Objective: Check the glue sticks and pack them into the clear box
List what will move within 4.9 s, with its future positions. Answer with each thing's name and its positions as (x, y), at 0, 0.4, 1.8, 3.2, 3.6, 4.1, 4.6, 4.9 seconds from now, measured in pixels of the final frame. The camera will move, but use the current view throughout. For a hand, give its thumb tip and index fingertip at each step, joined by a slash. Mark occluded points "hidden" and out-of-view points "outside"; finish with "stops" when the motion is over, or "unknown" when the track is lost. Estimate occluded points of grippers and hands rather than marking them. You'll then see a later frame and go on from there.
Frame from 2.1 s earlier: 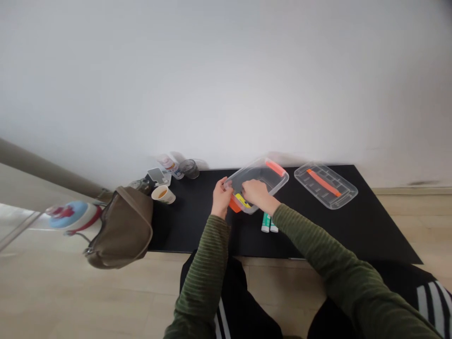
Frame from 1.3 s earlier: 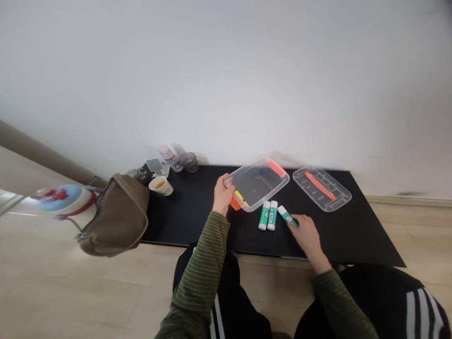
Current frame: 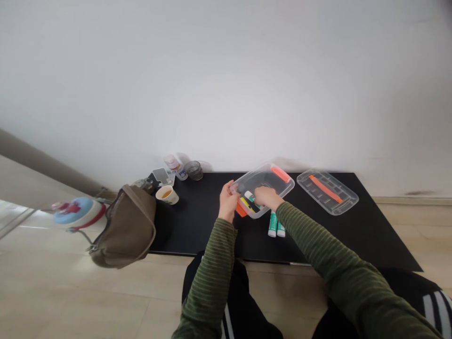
clear plastic box with orange latches: (263, 189) (263, 190) (263, 189) (264, 190) (264, 190) (264, 190) (271, 195) (281, 204)
green and white glue stick: (252, 199) (251, 201) (252, 201) (252, 201) (252, 202) (252, 203) (257, 204) (266, 213)
green and white glue stick: (281, 228) (281, 228) (289, 219) (257, 199) (257, 199) (259, 199) (264, 202) (273, 213)
green and white glue stick: (273, 223) (273, 223) (273, 223) (273, 223) (273, 223) (278, 219) (320, 198) (283, 202)
yellow and black utility knife: (246, 204) (246, 204) (247, 204) (248, 205) (248, 205) (247, 205) (252, 208) (259, 215)
left hand: (239, 196)/(234, 181) (240, 195)/(235, 181) (241, 195)/(235, 181) (241, 195)/(237, 181) (241, 196)/(236, 181) (242, 196)/(236, 181) (247, 197)/(243, 182) (255, 202)/(254, 186)
right hand: (257, 204)/(256, 199) (257, 202)/(254, 200) (287, 220)/(290, 216) (261, 188)/(257, 187) (289, 211)/(288, 206) (275, 224)/(281, 216) (310, 201)/(323, 192) (280, 206)/(283, 197)

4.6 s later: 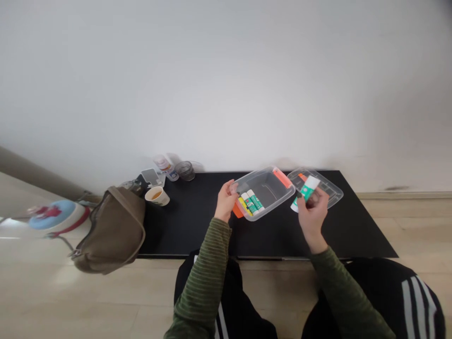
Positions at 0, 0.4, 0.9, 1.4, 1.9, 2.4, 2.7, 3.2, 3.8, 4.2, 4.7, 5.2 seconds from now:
clear plastic box with orange latches: (263, 193) (272, 201) (279, 208) (279, 208) (279, 207) (280, 207) stops
clear lid with orange handle: (317, 187) (317, 187) (317, 187) (317, 187) (313, 185) (315, 186) (317, 180) (343, 164) (288, 205) (286, 206) stops
green and white glue stick: (249, 202) (257, 211) (262, 216) (262, 216) (262, 216) (264, 215) stops
green and white glue stick: (255, 200) (264, 209) (270, 215) (270, 215) (269, 215) (271, 214) (271, 214) (271, 214) (273, 215) stops
green and white glue stick: (305, 193) (273, 199) (275, 211) (276, 212) (278, 214) (283, 212) (286, 211) (292, 211) (296, 212) stops
yellow and black utility knife: (244, 206) (251, 213) (255, 217) (256, 217) (256, 217) (257, 216) stops
left hand: (239, 196)/(235, 181) (247, 200)/(246, 185) (252, 204)/(253, 188) (252, 204)/(253, 187) (252, 203)/(250, 187) (254, 199)/(252, 191) (254, 194)/(252, 192) (254, 194)/(252, 191) (251, 188)/(255, 195) (257, 191)/(257, 190) (256, 191)/(257, 193) (255, 195)/(251, 194)
right hand: (299, 197)/(310, 189) (272, 204)/(274, 195) (276, 215)/(276, 209) unknown

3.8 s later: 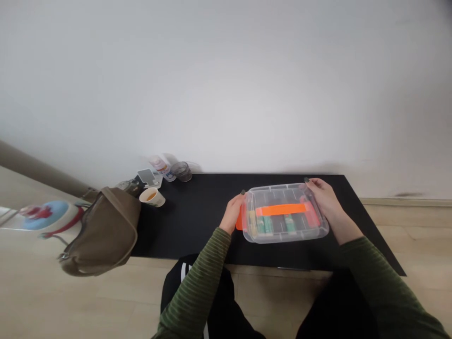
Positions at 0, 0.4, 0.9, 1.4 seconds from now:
right hand: (305, 181)/(307, 183) (300, 183)/(302, 186) (299, 185)/(297, 187) (303, 187)/(299, 193)

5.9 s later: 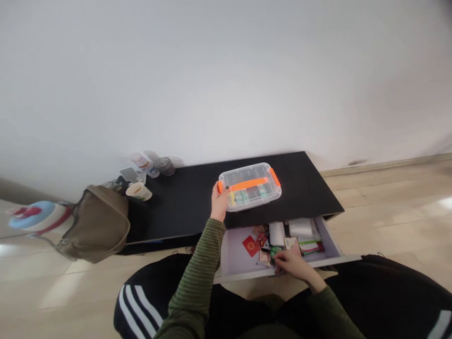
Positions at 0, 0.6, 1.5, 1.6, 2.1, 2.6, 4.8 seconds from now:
clear plastic box with orange latches: (249, 188) (262, 238) (253, 254) (252, 252) (252, 249) (251, 247) hidden
clear lid with orange handle: (249, 184) (262, 233) (253, 250) (252, 248) (252, 244) (251, 244) hidden
green and white glue stick: (238, 197) (247, 241) (256, 255) (254, 254) (254, 249) (245, 246) hidden
green and white glue stick: (244, 195) (254, 239) (262, 254) (260, 252) (260, 248) (253, 245) hidden
green and white glue stick: (262, 190) (277, 237) (268, 252) (266, 251) (266, 248) (263, 243) hidden
yellow and black utility knife: (232, 198) (240, 239) hidden hidden hidden hidden hidden
pale lilac drawer: (275, 250) (284, 259) (284, 259) (284, 259) (284, 259) (285, 260) (266, 220)
left hand: (228, 188)/(222, 181) (230, 233)/(222, 221) (233, 252)/(228, 243) (233, 251)/(228, 241) (236, 249)/(233, 238) (272, 295)/(276, 305) (232, 200)/(231, 184)
right hand: (273, 263)/(274, 270) (289, 248)/(285, 251) (273, 246)/(271, 238) (271, 244)/(268, 235) (271, 244)/(269, 234) (272, 255)/(271, 259) (279, 197)/(279, 174)

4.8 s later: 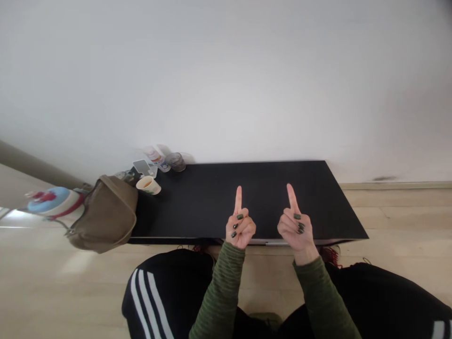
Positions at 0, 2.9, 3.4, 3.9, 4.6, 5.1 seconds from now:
clear plastic box with orange latches: hidden (273, 275) (286, 247) (271, 208) (266, 196) (265, 199)
clear lid with orange handle: hidden (272, 270) (286, 241) (271, 203) (265, 192) (266, 196)
green and white glue stick: hidden hidden (267, 240) (254, 212) (251, 202) (250, 205)
green and white glue stick: hidden hidden (276, 241) (262, 213) (257, 202) (257, 204)
green and white glue stick: hidden hidden (284, 243) (269, 213) (268, 201) (273, 205)
yellow and black utility knife: hidden hidden (259, 237) (247, 213) (244, 202) (243, 204)
pale lilac drawer: (279, 242) hidden (284, 267) (276, 242) stops
right hand: (297, 218)/(298, 188) (291, 266)/(295, 272) (316, 246)/(313, 242) (295, 200)/(294, 206) (295, 185)/(294, 196) (286, 181)/(284, 177)

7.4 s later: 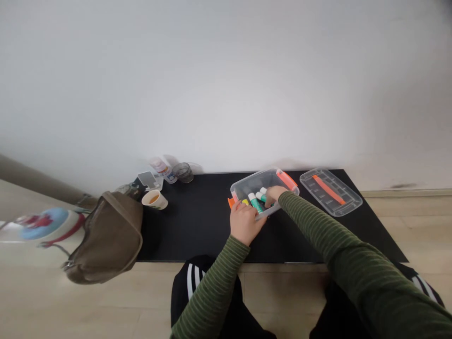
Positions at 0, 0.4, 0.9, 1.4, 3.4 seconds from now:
clear plastic box with orange latches: (263, 192) (250, 190) (253, 193) stops
green and white glue stick: (256, 202) (247, 208) (245, 202) (245, 202) (240, 199)
green and white glue stick: (262, 198) (270, 196) (288, 229) (304, 203) (304, 210)
green and white glue stick: (266, 193) (274, 187) (286, 219) (308, 209) (296, 212)
white glue stick cap: hidden (266, 183) (278, 217) (289, 220) (282, 206)
left hand: (263, 214)/(258, 219) (256, 209)/(253, 204) (280, 218)/(278, 217) (292, 225)/(282, 219) (234, 206)/(229, 187)
right hand: (265, 205)/(264, 196) (271, 199)/(269, 181) (288, 228)/(285, 217) (303, 216)/(308, 207) (241, 210)/(242, 200)

